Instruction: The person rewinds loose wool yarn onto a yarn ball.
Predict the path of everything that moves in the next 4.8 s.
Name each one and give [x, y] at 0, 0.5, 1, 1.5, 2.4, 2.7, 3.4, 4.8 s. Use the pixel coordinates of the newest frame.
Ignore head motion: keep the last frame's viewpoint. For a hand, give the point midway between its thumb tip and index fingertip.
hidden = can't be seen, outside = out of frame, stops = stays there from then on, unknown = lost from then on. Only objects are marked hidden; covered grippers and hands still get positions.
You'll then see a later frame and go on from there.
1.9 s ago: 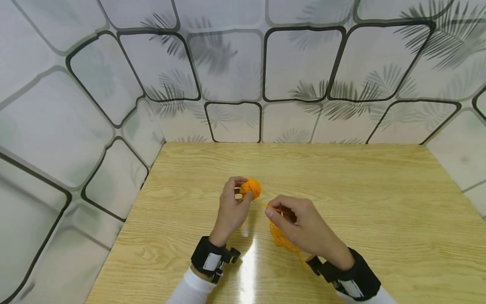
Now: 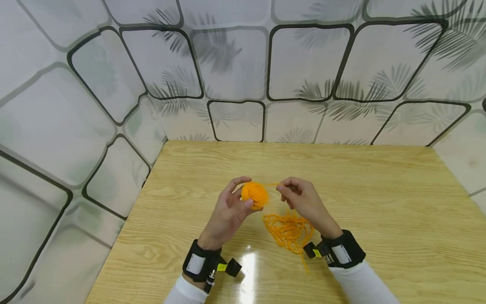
orange yarn ball: [255, 195] [246, 181] [250, 184] [257, 190] [267, 204] [266, 208] [271, 219] [260, 197]
left hand: [253, 191] [249, 178] [253, 180] [260, 185] [271, 205] [273, 209] [275, 220] [260, 196]
right hand: [278, 189] [277, 204] [272, 215] [277, 206] [279, 187] [278, 185] [280, 178] [270, 184]

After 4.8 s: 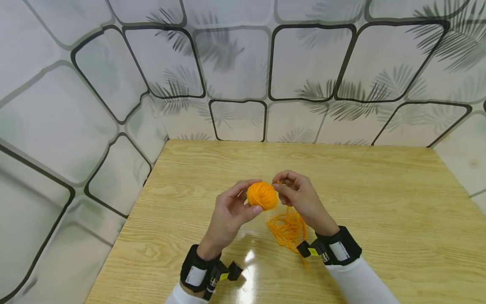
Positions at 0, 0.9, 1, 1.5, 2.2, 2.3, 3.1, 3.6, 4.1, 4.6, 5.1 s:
orange yarn ball: [262, 196] [256, 183] [255, 182] [251, 178] [246, 176] [246, 176] [246, 180] [253, 191] [267, 220] [267, 225] [247, 187]
loose orange yarn: [289, 230] [288, 234] [288, 234] [288, 238] [284, 241] [283, 241] [287, 235] [288, 234] [292, 234] [293, 235] [287, 236]
left hand: [262, 195] [256, 181] [255, 180] [252, 177] [249, 174] [249, 174] [249, 179] [258, 191] [269, 216] [265, 220] [242, 188]
right hand: [272, 184] [263, 203] [265, 206] [258, 208] [259, 214] [259, 214] [271, 206] [281, 199] [283, 187] [276, 191] [263, 205]

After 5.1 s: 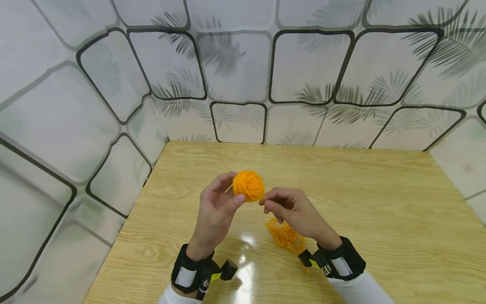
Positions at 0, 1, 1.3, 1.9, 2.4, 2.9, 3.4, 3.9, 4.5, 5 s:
orange yarn ball: [248, 186] [244, 176] [244, 177] [240, 176] [237, 174] [241, 178] [258, 198] [270, 216] [273, 229] [261, 213]
left hand: [244, 187] [243, 178] [244, 179] [243, 178] [240, 176] [246, 181] [262, 203] [271, 221] [273, 230] [261, 210]
right hand: [264, 205] [262, 219] [267, 222] [272, 221] [271, 231] [283, 234] [281, 205] [292, 186] [292, 178] [276, 194]

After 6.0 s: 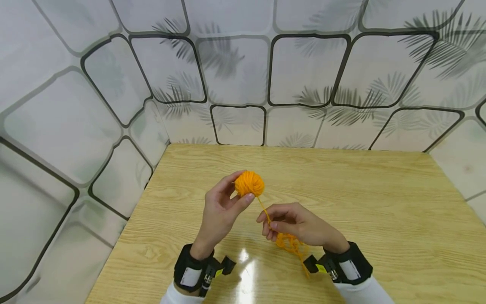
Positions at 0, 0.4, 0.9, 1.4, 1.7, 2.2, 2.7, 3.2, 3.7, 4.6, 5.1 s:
orange yarn ball: [249, 184] [252, 186] [246, 182] [255, 188] [248, 181] [252, 187] [263, 208] [273, 227] [271, 211] [251, 188] [248, 186]
left hand: [251, 184] [254, 186] [248, 182] [255, 187] [250, 181] [258, 189] [273, 211] [276, 227] [269, 209] [252, 186] [254, 190]
right hand: [266, 226] [264, 223] [264, 235] [261, 223] [262, 222] [280, 229] [284, 214] [287, 190] [273, 190] [262, 218] [264, 223]

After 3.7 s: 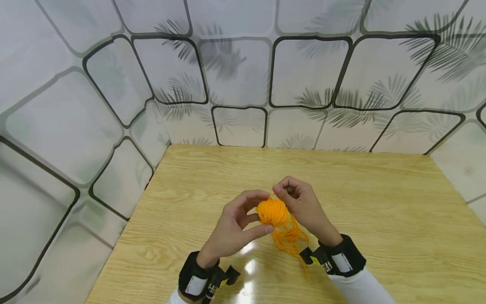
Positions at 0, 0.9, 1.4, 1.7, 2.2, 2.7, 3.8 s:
orange yarn ball: [273, 213] [253, 190] [249, 188] [245, 185] [241, 183] [244, 188] [271, 221]
loose orange yarn: [290, 238] [283, 243] [281, 242] [278, 243] [279, 243] [284, 243] [291, 239]
left hand: [271, 211] [253, 188] [255, 191] [253, 190] [250, 188] [254, 192] [273, 212]
right hand: [275, 192] [264, 220] [266, 224] [263, 225] [269, 231] [272, 224] [280, 191]

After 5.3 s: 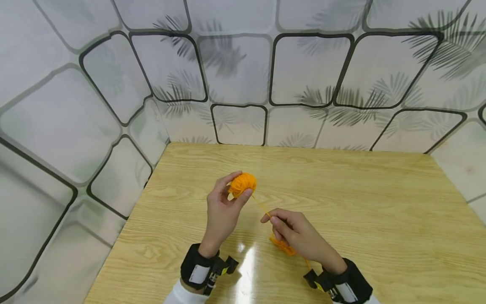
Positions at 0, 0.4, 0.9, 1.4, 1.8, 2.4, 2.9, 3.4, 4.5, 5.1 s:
orange yarn ball: [243, 185] [250, 194] [266, 217] [261, 213] [254, 196] [249, 191] [252, 196] [263, 211] [267, 229] [249, 200]
loose orange yarn: [283, 245] [285, 246] [293, 239] [293, 232] [287, 235] [282, 243] [284, 256] [286, 253] [295, 238] [291, 242]
left hand: [248, 183] [259, 195] [275, 219] [264, 203] [257, 192] [257, 189] [260, 194] [274, 213] [270, 222] [257, 203]
right hand: [267, 221] [278, 227] [283, 201] [280, 204] [268, 213] [263, 228] [265, 227] [278, 218] [283, 204] [266, 214]

